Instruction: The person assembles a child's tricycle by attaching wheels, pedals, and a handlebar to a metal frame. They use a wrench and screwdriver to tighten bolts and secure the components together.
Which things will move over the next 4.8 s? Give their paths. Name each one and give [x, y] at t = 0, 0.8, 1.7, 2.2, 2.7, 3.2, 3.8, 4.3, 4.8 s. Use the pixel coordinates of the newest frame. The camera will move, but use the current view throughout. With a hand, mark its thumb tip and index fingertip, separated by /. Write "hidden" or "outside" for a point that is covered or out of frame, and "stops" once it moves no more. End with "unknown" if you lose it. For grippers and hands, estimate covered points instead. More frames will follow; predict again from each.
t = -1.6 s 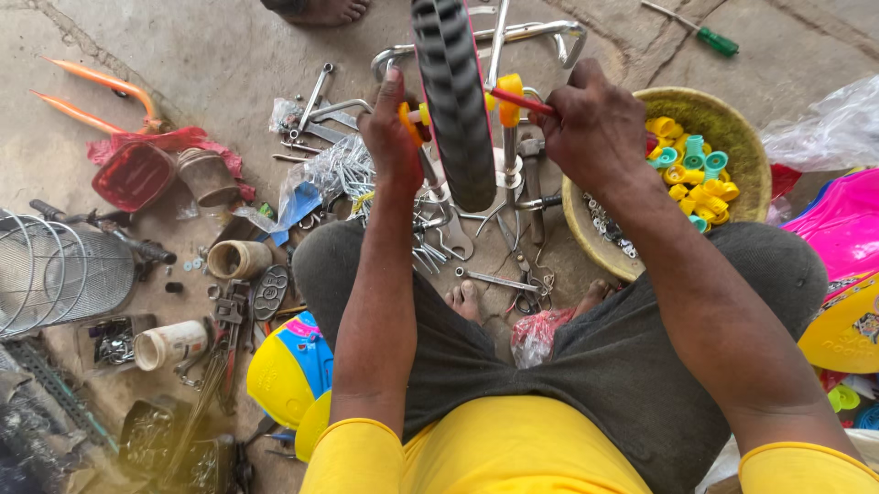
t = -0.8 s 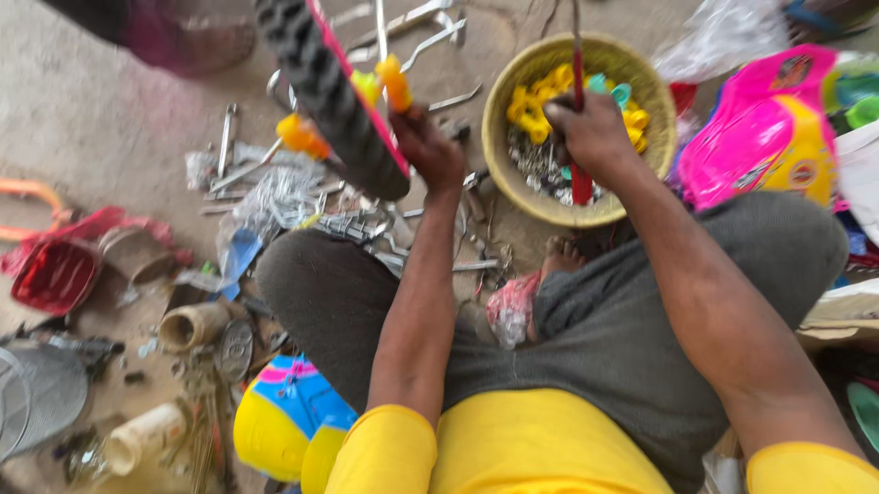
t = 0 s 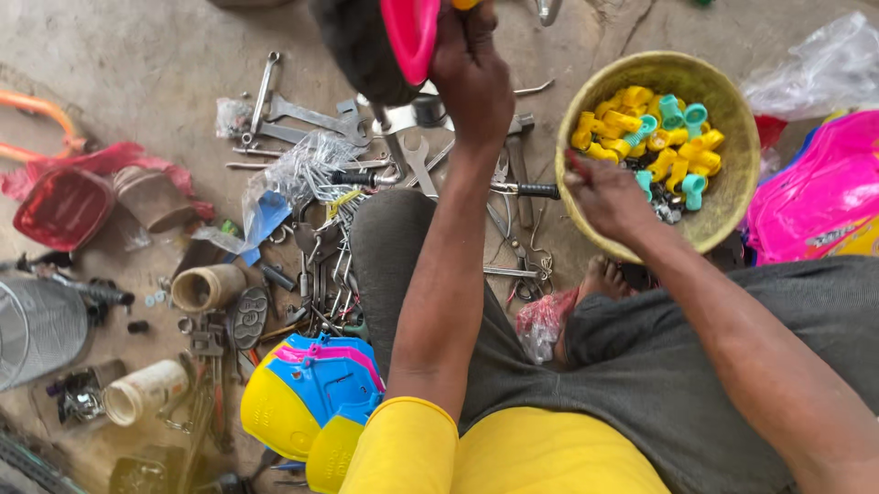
chrome tricycle frame with pink wheel: [398, 62] [331, 51] [419, 81] [438, 87] [415, 84] [367, 34] [217, 134] [272, 121] [298, 109]
red-handled screwdriver: [580, 174] hidden [553, 237] [556, 234] [559, 231] [594, 154] [577, 148] [521, 138] [279, 90]
left hand: [480, 3]/outside outside [524, 33]/[501, 3] [535, 24]/[502, 5] [514, 35]/[494, 3] [394, 91]/[422, 80] [149, 223]/[191, 174] [175, 204]/[247, 167] [287, 183]/[328, 179]
right hand: [569, 171]/[570, 149] [568, 185]/[568, 170] [520, 206]/[520, 187] [534, 214]/[536, 189] [547, 167]/[547, 181] [603, 165]/[596, 144] [584, 153]/[568, 149] [531, 180]/[538, 134] [402, 143]/[327, 87]

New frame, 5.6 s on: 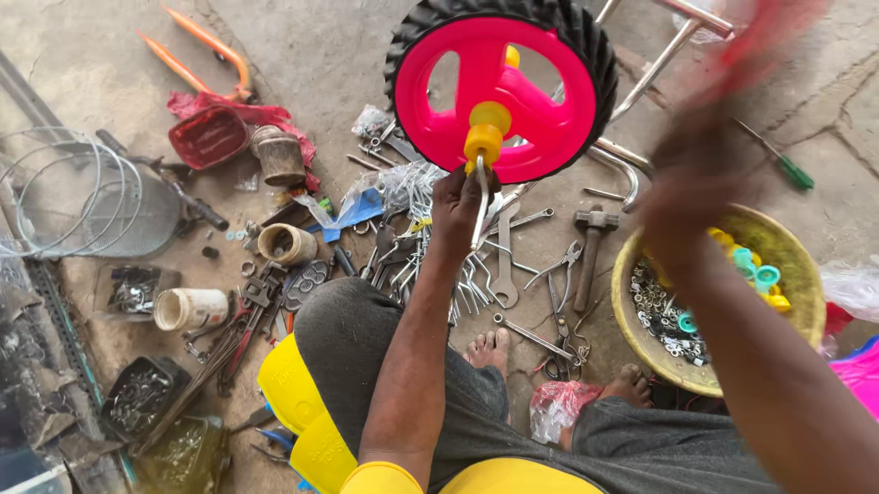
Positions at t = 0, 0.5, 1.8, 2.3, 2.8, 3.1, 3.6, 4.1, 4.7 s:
chrome tricycle frame with pink wheel: [508, 123] [501, 126] [415, 150] [498, 153] [610, 161] [615, 136] [618, 135] [622, 133] [615, 134]
red-handled screwdriver: [742, 69] [565, 91] [519, 239] [612, 244] [583, 266] [566, 278] [539, 298] stops
left hand: [478, 175]/[490, 188] [467, 169]/[485, 179] [345, 172]/[397, 173] [475, 153]/[490, 154] [661, 196]/[658, 191] [662, 160]/[660, 151] [671, 174]/[665, 168] [677, 177]/[674, 157] [671, 184]/[671, 167]
right hand: [587, 150]/[577, 118] [606, 176]/[599, 151] [510, 248]/[514, 247] [599, 259]/[607, 256] [699, 271]/[697, 261] [810, 302]/[815, 297] [717, 311]/[721, 302] [682, 307]/[697, 305] [678, 298]/[690, 299]

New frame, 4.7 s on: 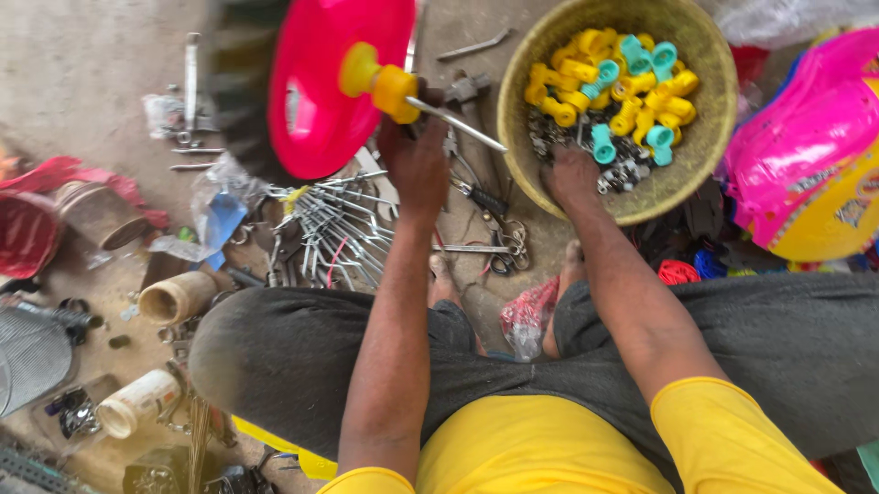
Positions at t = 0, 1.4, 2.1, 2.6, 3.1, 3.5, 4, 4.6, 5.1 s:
chrome tricycle frame with pink wheel: [336, 96] [356, 108] [362, 102] [367, 110] [361, 99] [351, 96] [341, 95] [335, 94] [346, 96]
left hand: [439, 114]/[426, 93] [433, 200]/[437, 210] [370, 163]/[397, 178] [398, 164]/[401, 178] [388, 173]/[392, 178] [383, 165]/[395, 166] [366, 164]/[382, 152] [378, 181]/[366, 164] [381, 176]/[378, 174]
right hand: [545, 169]/[556, 161] [443, 215]/[449, 198] [415, 170]/[409, 144] [405, 174]/[401, 164] [411, 181]/[404, 166] [405, 184]/[398, 174] [403, 190]/[391, 168] [395, 185]/[386, 167] [403, 187]/[394, 166]

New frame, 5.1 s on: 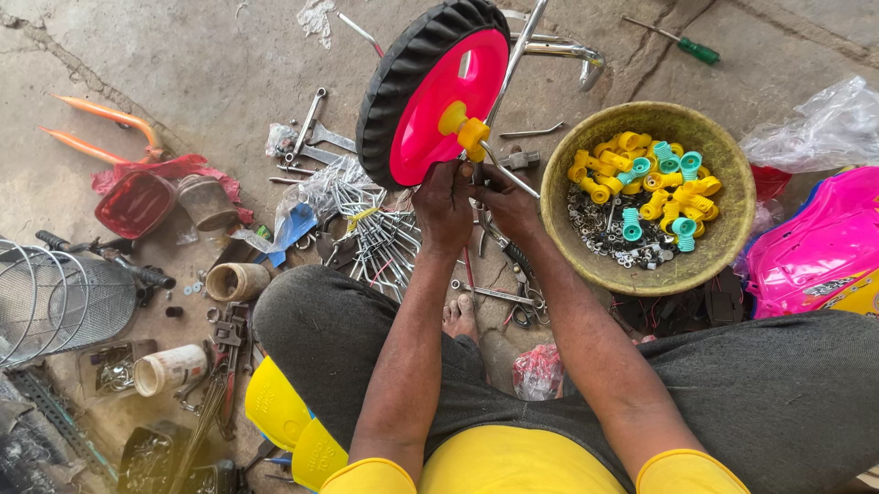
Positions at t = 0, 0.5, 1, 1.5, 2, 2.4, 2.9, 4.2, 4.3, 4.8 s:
chrome tricycle frame with pink wheel: [450, 104] [414, 105] [347, 129] [281, 158] [267, 172] [272, 186] [283, 186] stops
left hand: [467, 164]/[464, 164] [375, 157]/[395, 156] [259, 174]/[283, 159] [174, 211]/[201, 191] [180, 239]/[206, 218] [197, 253]/[206, 230] [199, 251]/[216, 230] [205, 255]/[214, 232] [204, 256]/[215, 233] [196, 258]/[213, 235]
right hand: [472, 190]/[468, 172] [422, 200]/[419, 180] [420, 192]/[425, 191] [330, 260]/[350, 279] [326, 267]/[361, 280] [330, 269]/[352, 267] [334, 271]/[357, 274] [337, 271]/[367, 280] [338, 271]/[359, 275] [337, 272]/[353, 272]

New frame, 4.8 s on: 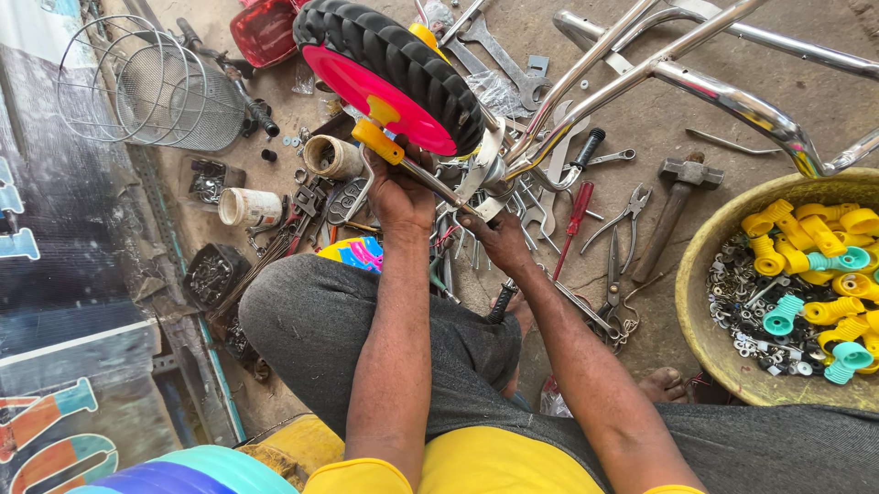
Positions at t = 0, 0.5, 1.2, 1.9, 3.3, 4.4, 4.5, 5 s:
chrome tricycle frame with pink wheel: [460, 123] [465, 121] [435, 114] [451, 142] [419, 113] [497, 146] [467, 157] [467, 157]
left hand: [365, 148]/[387, 135] [373, 148]/[392, 132] [424, 134]/[445, 134] [474, 146]/[487, 146] [456, 130]/[466, 129] [469, 51]/[479, 32] [508, 49]/[527, 28] [708, 242]/[783, 231]
right hand: [462, 221]/[471, 228] [465, 216]/[472, 222] [516, 208]/[513, 215] [590, 226]/[596, 219] [533, 196]/[536, 193] [555, 295]/[565, 285] [559, 295]/[571, 285] [564, 303]/[586, 293]

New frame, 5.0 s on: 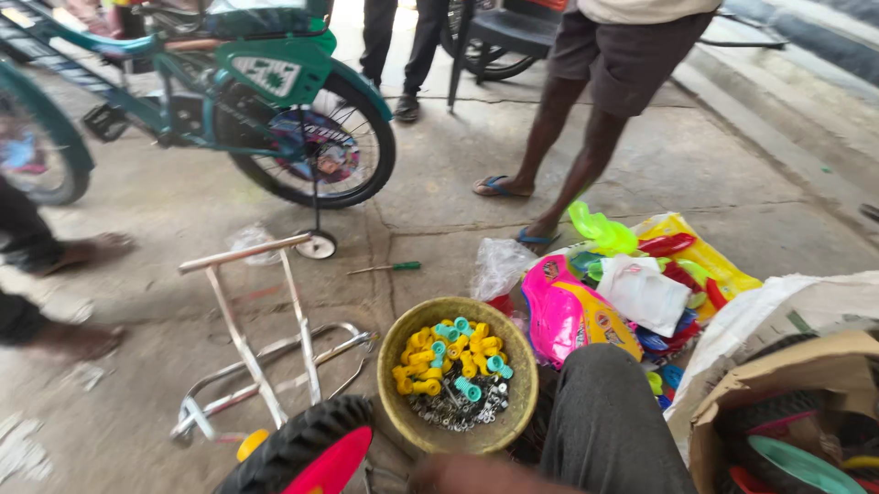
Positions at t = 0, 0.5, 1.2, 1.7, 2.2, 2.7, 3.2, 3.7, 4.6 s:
chrome tricycle frame with pink wheel: [295, 432] [295, 432] [295, 432] [295, 432] [295, 432] [295, 432] [272, 429] [255, 447] [239, 464]
long red-handled slip-joint pliers: hidden hidden [495, 448] [499, 378] [500, 381] [466, 394] [440, 399] outside outside
left hand: [424, 320]/[429, 296] [444, 348]/[443, 327] [483, 385]/[474, 366] [496, 357]/[496, 343] [480, 386]/[478, 371] [465, 382]/[464, 367] outside outside/[291, 467] [238, 493]/outside
right hand: [413, 437]/[410, 420] [653, 312]/[586, 270] [510, 488]/[480, 457] [520, 461]/[481, 438] [528, 459]/[497, 443] [476, 471]/[450, 462] [452, 464]/[435, 447] [445, 486]/[421, 460] outside

